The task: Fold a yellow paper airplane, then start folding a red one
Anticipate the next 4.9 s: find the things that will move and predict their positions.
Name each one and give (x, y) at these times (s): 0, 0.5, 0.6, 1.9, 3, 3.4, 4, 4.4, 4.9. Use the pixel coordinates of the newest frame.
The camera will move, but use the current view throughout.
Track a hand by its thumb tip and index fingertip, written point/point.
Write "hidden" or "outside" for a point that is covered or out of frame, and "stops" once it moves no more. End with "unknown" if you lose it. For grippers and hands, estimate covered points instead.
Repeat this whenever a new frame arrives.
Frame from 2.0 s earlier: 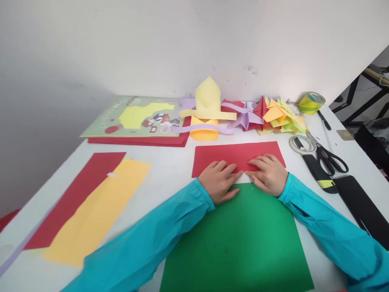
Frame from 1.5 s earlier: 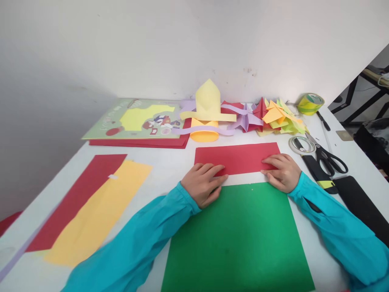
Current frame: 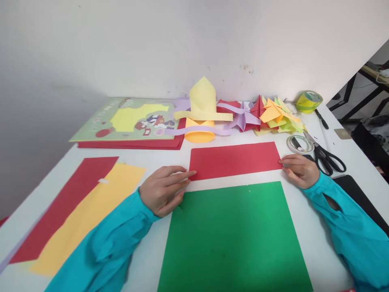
left hand: (180, 189)/(192, 186) (182, 190)/(191, 187) (180, 189)/(187, 187) (235, 208)/(239, 181) (235, 209)/(238, 181) (232, 207)/(236, 181) (219, 197)/(226, 182) (212, 188)/(222, 182) (217, 182)/(222, 177)
right hand: (286, 169)/(282, 175) (286, 170)/(282, 174) (286, 169)/(282, 172) (242, 185)/(239, 174) (244, 183)/(238, 174) (253, 177)/(250, 176) (259, 174)/(252, 176) (260, 173)/(252, 174) (253, 175)/(250, 168)

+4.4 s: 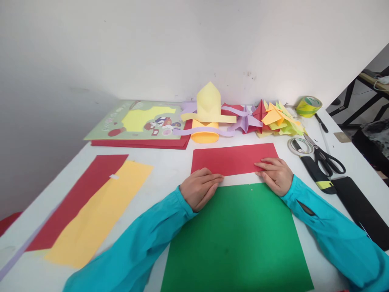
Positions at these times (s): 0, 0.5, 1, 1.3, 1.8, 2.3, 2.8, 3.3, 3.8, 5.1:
red paper sheet with center crease: (235, 160) (236, 160) (236, 161) (238, 159) (237, 162) (244, 160) (252, 155) (252, 153) (252, 153) (222, 162)
left hand: (216, 185)/(225, 180) (221, 180)/(226, 175) (230, 175)/(228, 170) (230, 173)/(231, 172) (243, 175)/(240, 178) (228, 170)/(230, 171) (212, 164)/(216, 166) (207, 161)/(210, 162) (202, 160)/(207, 160) (227, 173)/(231, 174)
right hand: (262, 173)/(254, 174) (255, 174)/(252, 168) (252, 171)/(251, 167) (249, 171)/(249, 167) (244, 175)/(244, 176) (252, 170)/(249, 172) (259, 165)/(255, 165) (261, 163)/(256, 163) (263, 162)/(257, 161) (257, 169)/(253, 169)

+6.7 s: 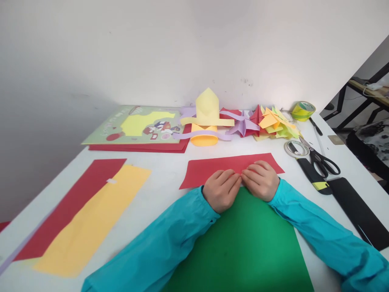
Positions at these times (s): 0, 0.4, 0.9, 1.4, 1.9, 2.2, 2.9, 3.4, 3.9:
red paper sheet with center crease: (232, 165) (241, 161) (252, 152) (243, 158) (233, 166) (233, 167) (213, 160) (217, 161) (230, 166)
left hand: (239, 182)/(243, 181) (227, 174)/(231, 174) (210, 164)/(215, 163) (226, 173)/(232, 170) (237, 183)/(242, 181) (236, 182)/(240, 180) (217, 170)/(223, 169) (221, 172)/(227, 172) (239, 183)/(242, 182)
right hand: (243, 178)/(240, 178) (254, 170)/(249, 170) (265, 160)/(259, 159) (255, 167)/(249, 166) (243, 180)/(239, 180) (244, 179)/(240, 179) (269, 159)/(265, 159) (260, 164)/(257, 161) (242, 180)/(240, 180)

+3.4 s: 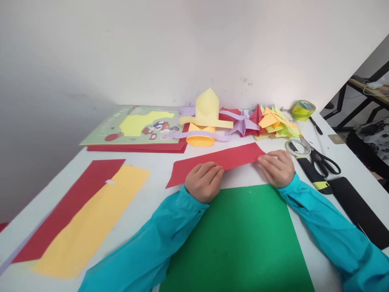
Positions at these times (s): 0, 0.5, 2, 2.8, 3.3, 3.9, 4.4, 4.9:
red paper sheet with center crease: (216, 161) (230, 166) (248, 155) (234, 165) (232, 167) (219, 162) (215, 160) (227, 168)
left hand: (221, 172)/(227, 172) (238, 183)/(242, 182) (203, 165)/(210, 164) (234, 180)/(237, 180) (232, 183)/(238, 182) (219, 175)/(226, 174) (216, 172)/(223, 171) (236, 184)/(239, 183)
right hand: (260, 164)/(257, 161) (242, 180)/(239, 180) (260, 164)/(253, 163) (248, 176)/(242, 175) (244, 179)/(240, 178) (266, 164)/(261, 162) (273, 155)/(270, 153) (244, 183)/(241, 183)

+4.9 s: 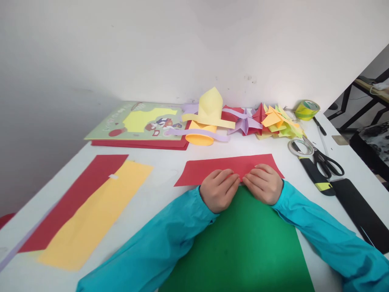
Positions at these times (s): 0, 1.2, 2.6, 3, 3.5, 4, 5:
red paper sheet with center crease: (229, 166) (251, 156) (249, 169) (247, 169) (248, 171) (257, 179) (251, 174)
left hand: (238, 183)/(241, 182) (202, 162)/(207, 162) (213, 163)/(210, 160) (208, 162)/(208, 161) (206, 163)/(208, 164) (223, 194)/(232, 189) (203, 157)/(203, 155)
right hand: (246, 182)/(243, 182) (265, 166)/(258, 165) (255, 167)/(252, 155) (254, 169)/(251, 161) (253, 169)/(250, 159) (252, 168)/(249, 162) (256, 177)/(248, 175)

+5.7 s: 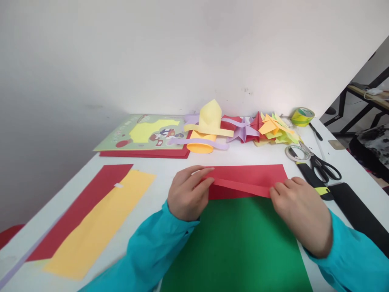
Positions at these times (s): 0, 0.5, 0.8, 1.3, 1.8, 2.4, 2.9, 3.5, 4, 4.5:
red paper sheet with center crease: (248, 182) (257, 211) (238, 225) (232, 224) (243, 223) (242, 219) stops
left hand: (207, 181)/(216, 182) (209, 181)/(216, 183) (209, 179)/(215, 179) (202, 177)/(208, 177) (204, 181)/(210, 183) (233, 216)/(239, 192) (234, 217)/(241, 193) (222, 193)/(225, 175) (225, 201)/(228, 179) (225, 201)/(228, 179)
right hand: (279, 195)/(275, 204) (281, 258)/(291, 280) (256, 259)/(267, 249) (248, 209)/(239, 188) (254, 182)/(245, 175) (257, 166)/(258, 157) (265, 162)/(263, 154) (255, 171)/(255, 162) (255, 170)/(260, 159) (255, 170)/(259, 161)

